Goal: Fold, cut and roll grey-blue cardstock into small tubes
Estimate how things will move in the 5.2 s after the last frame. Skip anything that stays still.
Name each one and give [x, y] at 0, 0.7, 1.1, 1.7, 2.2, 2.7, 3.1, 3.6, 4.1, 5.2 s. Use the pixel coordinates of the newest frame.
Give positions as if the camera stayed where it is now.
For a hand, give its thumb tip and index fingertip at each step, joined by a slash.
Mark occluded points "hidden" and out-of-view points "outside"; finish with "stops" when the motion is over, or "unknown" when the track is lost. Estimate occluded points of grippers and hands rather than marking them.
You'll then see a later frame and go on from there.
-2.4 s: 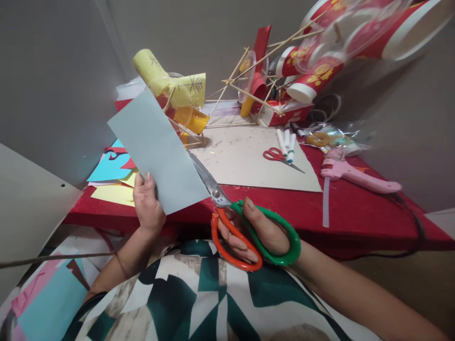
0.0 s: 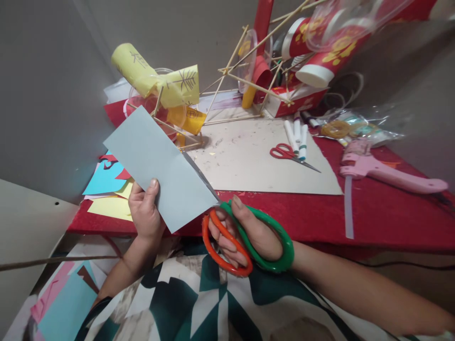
large scissors with green and orange handles: [225, 212] [231, 213] [231, 220] [232, 213] [231, 209] [227, 215] [232, 210] [237, 213] [235, 217] [272, 232]
grey-blue cardstock sheet: [161, 170] [159, 174] [163, 176] [157, 178] [162, 181] [161, 183] [169, 188] [177, 189] [172, 178] [195, 214]
left hand: [158, 178]/[156, 173] [153, 185]/[151, 180] [136, 166]/[140, 162] [130, 171]/[139, 170] [131, 172]/[142, 172] [131, 174]/[142, 172] [138, 177]/[149, 176] [148, 181]/[162, 180] [147, 179]/[156, 178] [182, 217]/[181, 225]
right hand: [230, 194]/[215, 238] [241, 200]/[224, 243] [241, 214]/[228, 251] [253, 196]/[228, 248] [244, 185]/[222, 238] [247, 193]/[217, 242] [245, 191]/[238, 251] [253, 188]/[233, 245] [241, 205]/[228, 237] [282, 216]/[275, 266]

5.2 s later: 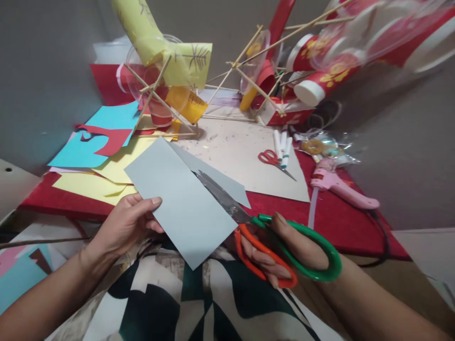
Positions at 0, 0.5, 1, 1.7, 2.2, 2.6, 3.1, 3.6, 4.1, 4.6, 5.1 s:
large scissors with green and orange handles: [253, 225] [244, 227] [243, 224] [240, 215] [240, 207] [242, 204] [240, 207] [239, 210] [235, 211] [236, 215] [235, 217]
grey-blue cardstock sheet: [181, 201] [181, 202] [182, 204] [183, 194] [185, 192] [183, 187] [184, 192] [181, 190] [178, 191] stops
left hand: [168, 202]/[165, 211] [140, 156]/[129, 140] [175, 158]/[165, 163] [171, 155]/[172, 148] [173, 152]/[175, 145] [172, 151]/[177, 142] [178, 158]/[182, 144] [176, 162]/[182, 140] [172, 167]/[181, 139] stops
right hand: [267, 211]/[249, 256] [246, 209]/[242, 259] [244, 207]/[238, 256] [238, 219]/[264, 247] [242, 203]/[267, 241] [243, 199]/[261, 229] [248, 205]/[259, 240] [243, 213]/[252, 236] [235, 216]/[244, 235] [235, 223]/[248, 238] [233, 228]/[244, 239]

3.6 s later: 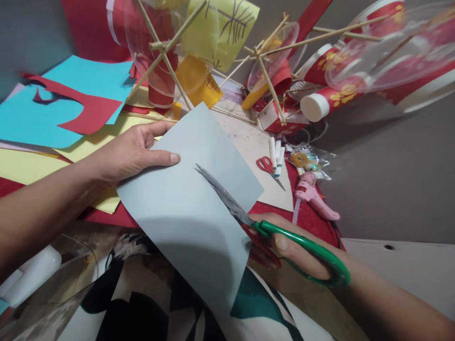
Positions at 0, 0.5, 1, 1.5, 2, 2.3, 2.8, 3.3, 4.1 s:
large scissors with green and orange handles: [257, 228] [256, 231] [254, 234] [252, 236] [251, 234] [254, 237] [251, 232] [246, 224] [249, 208]
grey-blue cardstock sheet: [192, 199] [190, 200] [190, 203] [187, 202] [187, 206] [189, 207] [193, 224] [194, 228] [197, 222]
left hand: [189, 161]/[193, 132] [184, 167]/[194, 131] [181, 169]/[194, 132] [182, 170]/[195, 135] [188, 173]/[200, 139] [191, 180]/[205, 142] [194, 189]/[211, 143] [199, 190]/[214, 154] [190, 159]/[193, 165]
right hand: [277, 241]/[264, 255] [271, 247]/[258, 256] [265, 252]/[260, 258] [261, 257]/[254, 257] [253, 251]/[258, 256] [268, 260]/[256, 256] [253, 250]/[260, 254] [247, 249]/[246, 244] [250, 229]/[247, 228]

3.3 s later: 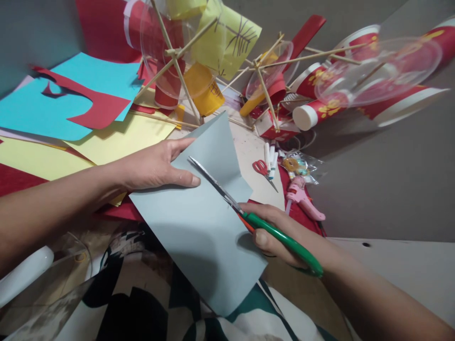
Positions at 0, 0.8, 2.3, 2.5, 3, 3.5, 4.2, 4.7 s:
large scissors with green and orange handles: [246, 217] [250, 202] [252, 181] stops
grey-blue cardstock sheet: [199, 220] [203, 213] [227, 144] [324, 261] [324, 143] [396, 102] [255, 146] [252, 149]
left hand: [206, 184]/[218, 152] [197, 155]/[200, 162] [203, 54]/[184, 94] unknown
right hand: [248, 237]/[245, 236] [252, 218]/[246, 222] [275, 147]/[269, 132] [339, 151]/[361, 65] [391, 133]/[353, 109] unknown

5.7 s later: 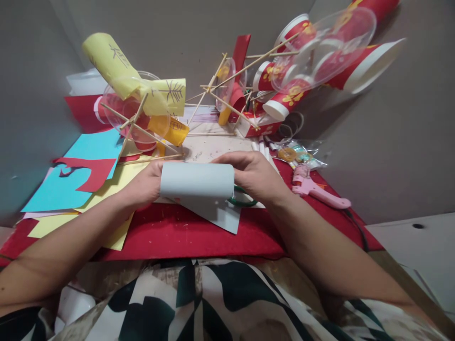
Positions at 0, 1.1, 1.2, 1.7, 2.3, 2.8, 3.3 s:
grey-blue cardstock sheet: [197, 180] [226, 167] [224, 168] [220, 169] [200, 171] [199, 167] [207, 174]
left hand: [192, 191]/[191, 176] [186, 183]/[185, 183] [185, 181]/[183, 183] [186, 179]/[181, 182] [181, 180]/[178, 182] [180, 179]/[175, 188] [186, 182]/[182, 186]
right hand: [212, 174]/[210, 172] [215, 163]/[219, 168] [213, 168]/[221, 165] [209, 176]/[219, 173] [208, 171]/[218, 185] [210, 172]/[220, 184] [212, 180]/[211, 183]

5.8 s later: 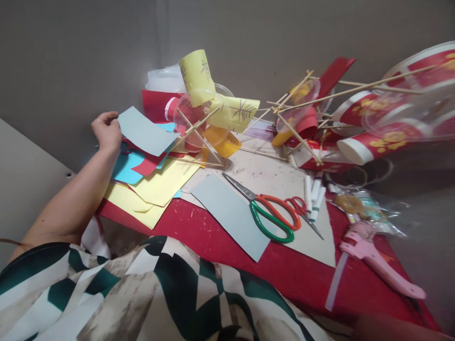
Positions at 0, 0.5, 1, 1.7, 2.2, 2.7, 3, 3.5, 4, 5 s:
large scissors with green and orange handles: [257, 202] [257, 202] [257, 202] [298, 216] [324, 212] [347, 232] [342, 214] [330, 203] [344, 216] [384, 203]
grey-blue cardstock sheet: [146, 133] [132, 132] stops
folded grey-blue cardstock piece: [229, 214] [229, 214] [229, 214] [228, 212] [238, 201] [259, 204] [258, 201] [271, 207] [268, 200] [240, 192]
left hand: [115, 122]/[118, 115] [104, 100]/[104, 89] [185, 164]/[187, 153] [217, 184]/[217, 173] [221, 167]/[212, 167] [213, 149]/[215, 177] [216, 154]/[222, 144] [212, 161]/[226, 157] [217, 173]/[205, 184] [227, 179]/[223, 170]

